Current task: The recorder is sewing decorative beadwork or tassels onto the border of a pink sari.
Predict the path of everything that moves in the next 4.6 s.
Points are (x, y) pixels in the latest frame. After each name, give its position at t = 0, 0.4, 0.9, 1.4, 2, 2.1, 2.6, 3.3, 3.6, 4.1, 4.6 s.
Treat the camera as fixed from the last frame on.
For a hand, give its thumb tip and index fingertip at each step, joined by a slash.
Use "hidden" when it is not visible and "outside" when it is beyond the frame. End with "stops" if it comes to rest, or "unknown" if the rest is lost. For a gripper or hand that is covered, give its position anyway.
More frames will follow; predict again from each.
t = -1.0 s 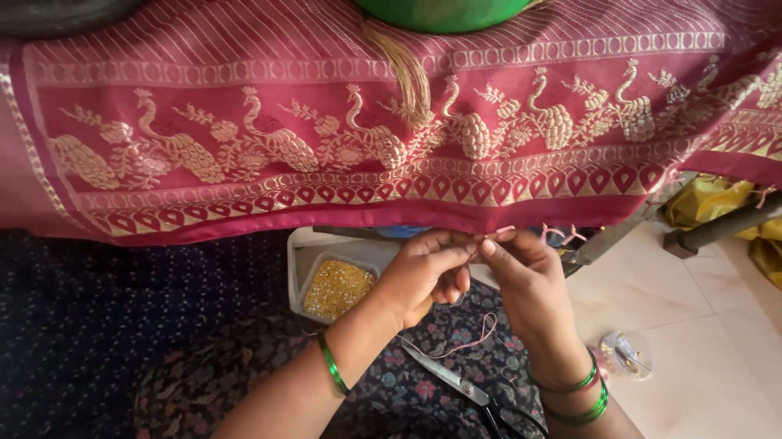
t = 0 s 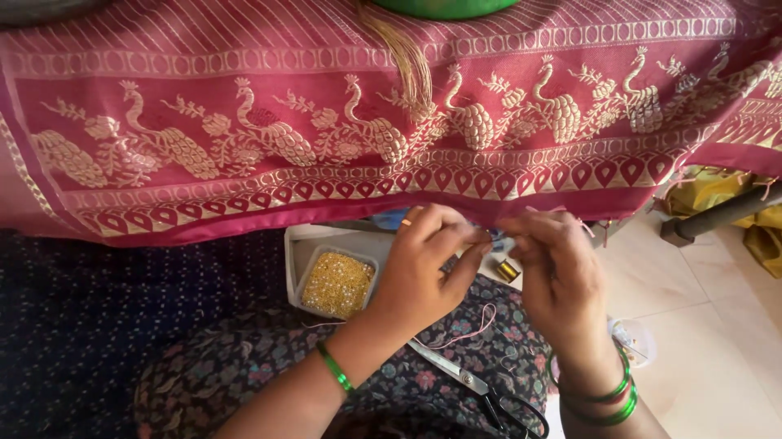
left hand: (484, 249)/(479, 236) (477, 237)/(471, 236) (483, 257)/(480, 249) (480, 259)/(480, 258) (484, 266)/(484, 263) (494, 274)/(494, 266) (492, 285)/(502, 261) (487, 260)/(481, 246) (488, 261)/(485, 256) (475, 255)/(471, 257) (463, 236)/(464, 232)
right hand: (522, 235)/(516, 222) (494, 240)/(484, 224) (498, 263)/(495, 247) (521, 255)/(512, 251) (515, 269)/(514, 266) (510, 275)/(517, 272) (520, 266)/(533, 261) (500, 247)/(497, 233) (501, 273)/(501, 256) (528, 258)/(517, 256) (532, 247)/(524, 245)

